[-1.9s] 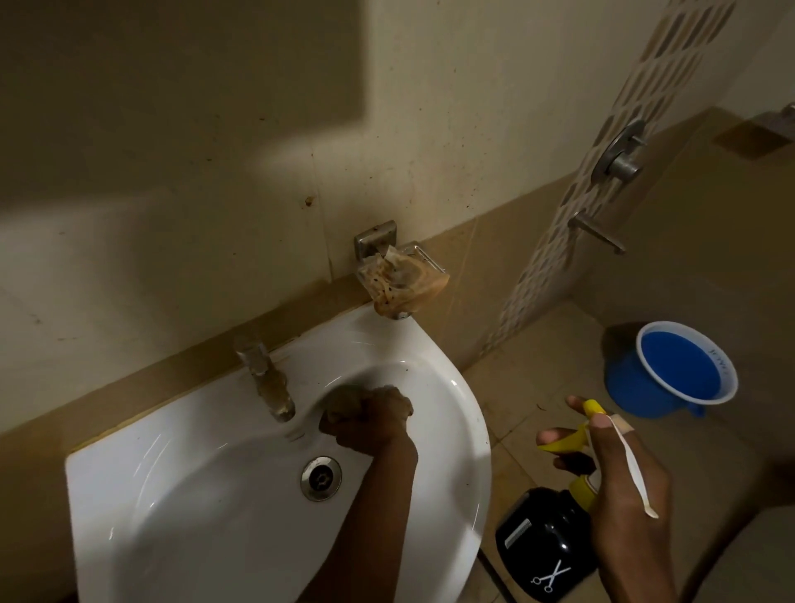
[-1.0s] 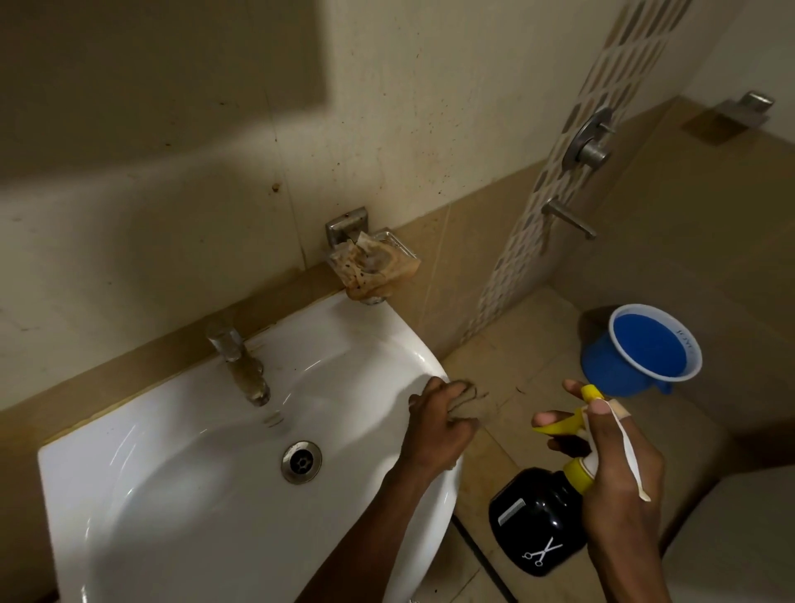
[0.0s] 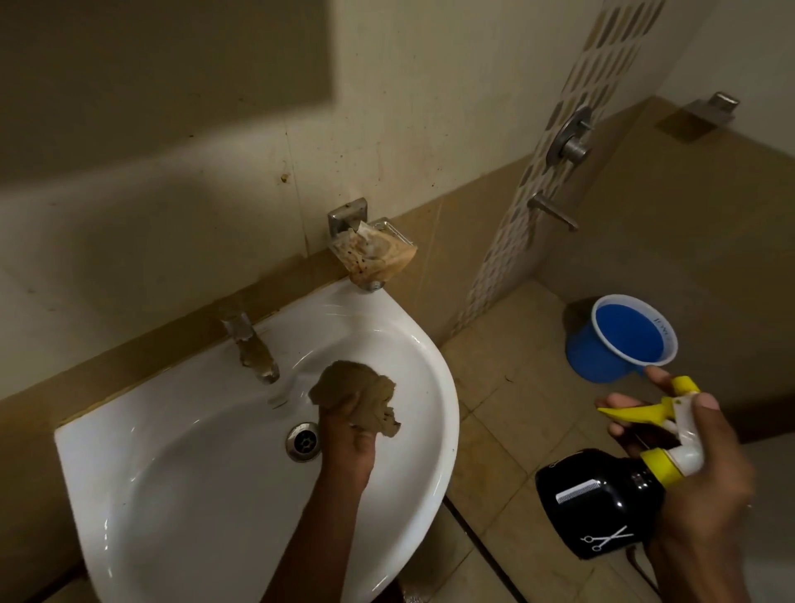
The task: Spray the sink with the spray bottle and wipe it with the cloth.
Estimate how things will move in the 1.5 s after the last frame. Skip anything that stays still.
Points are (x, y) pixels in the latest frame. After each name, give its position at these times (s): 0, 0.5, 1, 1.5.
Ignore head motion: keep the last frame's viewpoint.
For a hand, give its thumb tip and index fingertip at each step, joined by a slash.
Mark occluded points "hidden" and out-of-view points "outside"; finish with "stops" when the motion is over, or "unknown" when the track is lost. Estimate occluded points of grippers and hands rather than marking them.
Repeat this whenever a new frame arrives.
brown cloth: (355, 394) (403, 430) (475, 483) (183, 473)
black spray bottle with yellow trigger: (611, 494) (604, 507) (558, 481) (350, 479)
right hand: (701, 398)/(650, 374) (680, 406)/(631, 384) (620, 355)/(556, 364) (324, 379)/(311, 402)

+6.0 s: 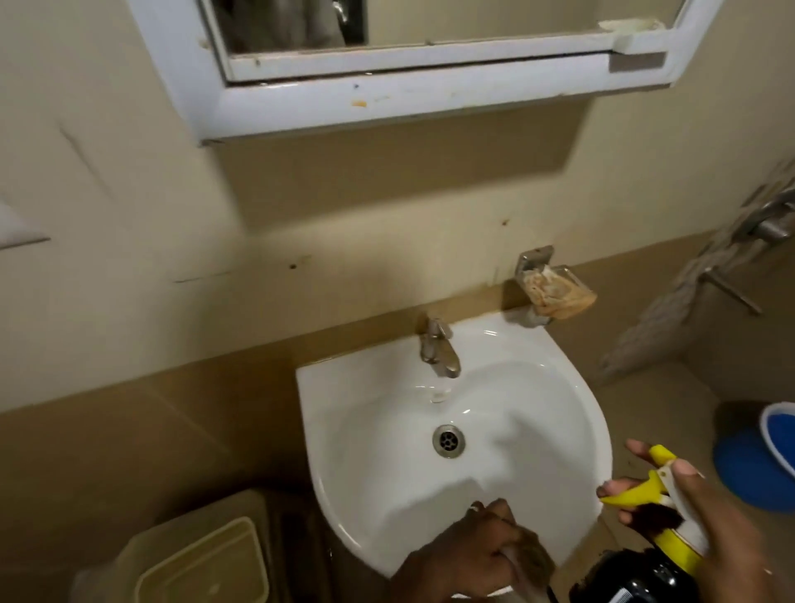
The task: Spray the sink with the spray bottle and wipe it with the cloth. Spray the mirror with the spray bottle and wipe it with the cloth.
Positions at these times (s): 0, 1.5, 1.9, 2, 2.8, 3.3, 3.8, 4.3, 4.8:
brown cloth: hidden (391, 529) outside hidden hidden hidden hidden hidden hidden

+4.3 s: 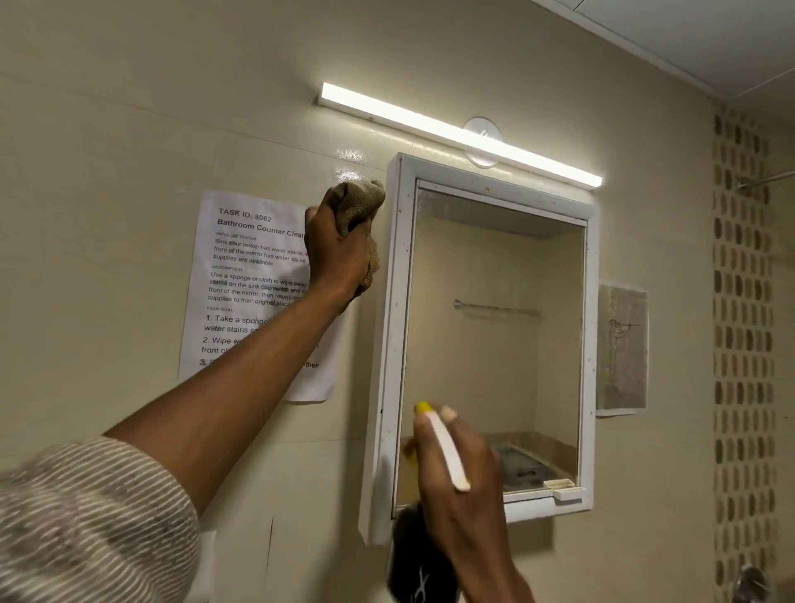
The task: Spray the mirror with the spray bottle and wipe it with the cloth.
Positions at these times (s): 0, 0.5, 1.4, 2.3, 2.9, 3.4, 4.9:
brown cloth: (358, 211) (371, 211) (400, 231) (380, 569) (409, 162) (420, 204) (376, 359)
black spray bottle with yellow trigger: (420, 547) (466, 426) (501, 443) (501, 496) (481, 400) (485, 338) (448, 310)
left hand: (366, 220)/(350, 196) (364, 227)/(361, 195) (394, 261)/(410, 233) (367, 592)/(401, 570) (387, 177)/(412, 155) (414, 224)/(420, 206) (366, 319)/(370, 298)
right hand: (425, 405)/(414, 432) (461, 311)/(447, 338) (497, 309)/(488, 333) (500, 358)/(479, 386) (490, 271)/(469, 299) (497, 220)/(475, 243) (460, 189)/(442, 209)

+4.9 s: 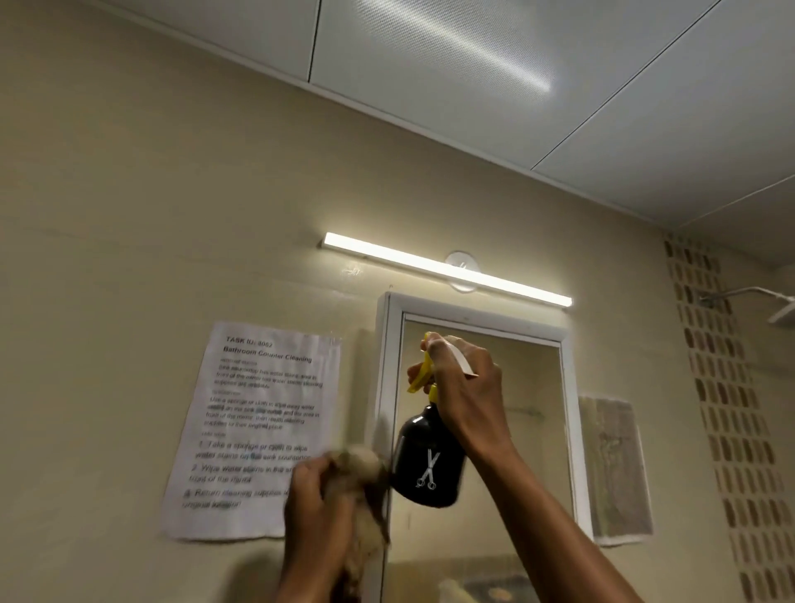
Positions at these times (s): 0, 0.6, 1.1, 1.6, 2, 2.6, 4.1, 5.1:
brown cloth: (360, 497) (385, 318) (503, 302) (585, 338) (550, 346) (495, 326) (407, 307) (511, 392)
black spray bottle with yellow trigger: (429, 448) (493, 425) (577, 433) (658, 455) (709, 481) (650, 455) (549, 473) (638, 520)
left hand: (352, 453)/(357, 433) (385, 309)/(388, 287) (485, 309)/(517, 297) (586, 343)/(594, 327) (571, 338)/(563, 332) (509, 315)/(512, 286) (401, 320)/(415, 310) unknown
right hand: (435, 338)/(421, 351) (509, 334)/(496, 358) (596, 352)/(583, 372) (656, 356)/(637, 378) (689, 369)/(672, 401) (639, 340)/(619, 371) (542, 343)/(526, 369) (625, 383)/(599, 408)

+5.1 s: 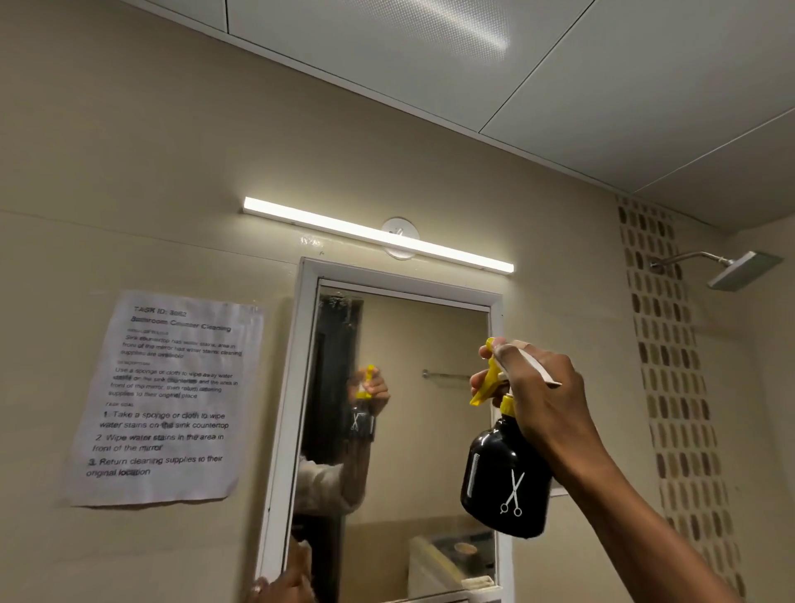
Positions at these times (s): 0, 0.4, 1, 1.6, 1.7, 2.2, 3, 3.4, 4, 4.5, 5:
brown cloth: (416, 354) (461, 393) (503, 312) (520, 373) (520, 377) (520, 378) (505, 319) (508, 383) (496, 518) outside outside
black spray bottle with yellow trigger: (507, 470) (553, 448) (574, 539) outside outside outside (572, 513) (581, 473) (611, 580) outside outside
right hand: (508, 339)/(485, 365) (554, 346)/(541, 379) (548, 444)/(542, 472) (553, 537)/(559, 577) (556, 553)/(565, 598) (567, 587)/outside (556, 408)/(547, 445) (579, 380)/(564, 403) (595, 464)/(585, 491) (639, 500)/(628, 532) outside

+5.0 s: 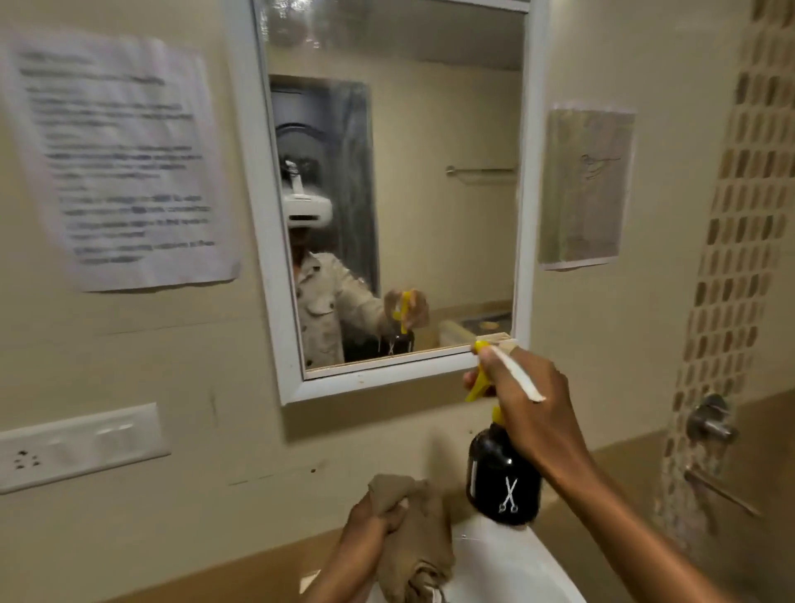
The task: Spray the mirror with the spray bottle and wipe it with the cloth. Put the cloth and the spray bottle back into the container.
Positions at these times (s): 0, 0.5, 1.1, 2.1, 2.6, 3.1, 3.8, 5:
brown cloth: (412, 537) (253, 472) (381, 427) (460, 373) (395, 380) (302, 408) (115, 478) outside
black spray bottle with yellow trigger: (503, 465) (340, 548) (459, 539) (554, 472) (479, 438) (406, 479) (293, 505) outside
left hand: (397, 506)/(402, 493) (262, 451)/(245, 433) (377, 446)/(391, 403) (473, 385)/(479, 377) (411, 395)/(419, 388) (314, 413)/(325, 403) (118, 459)/(119, 453) outside
right hand: (476, 355)/(461, 390) (350, 422)/(343, 466) (485, 424)/(468, 466) (564, 358)/(551, 395) (485, 323)/(472, 359) (416, 350)/(406, 387) (281, 370)/(285, 409) outside

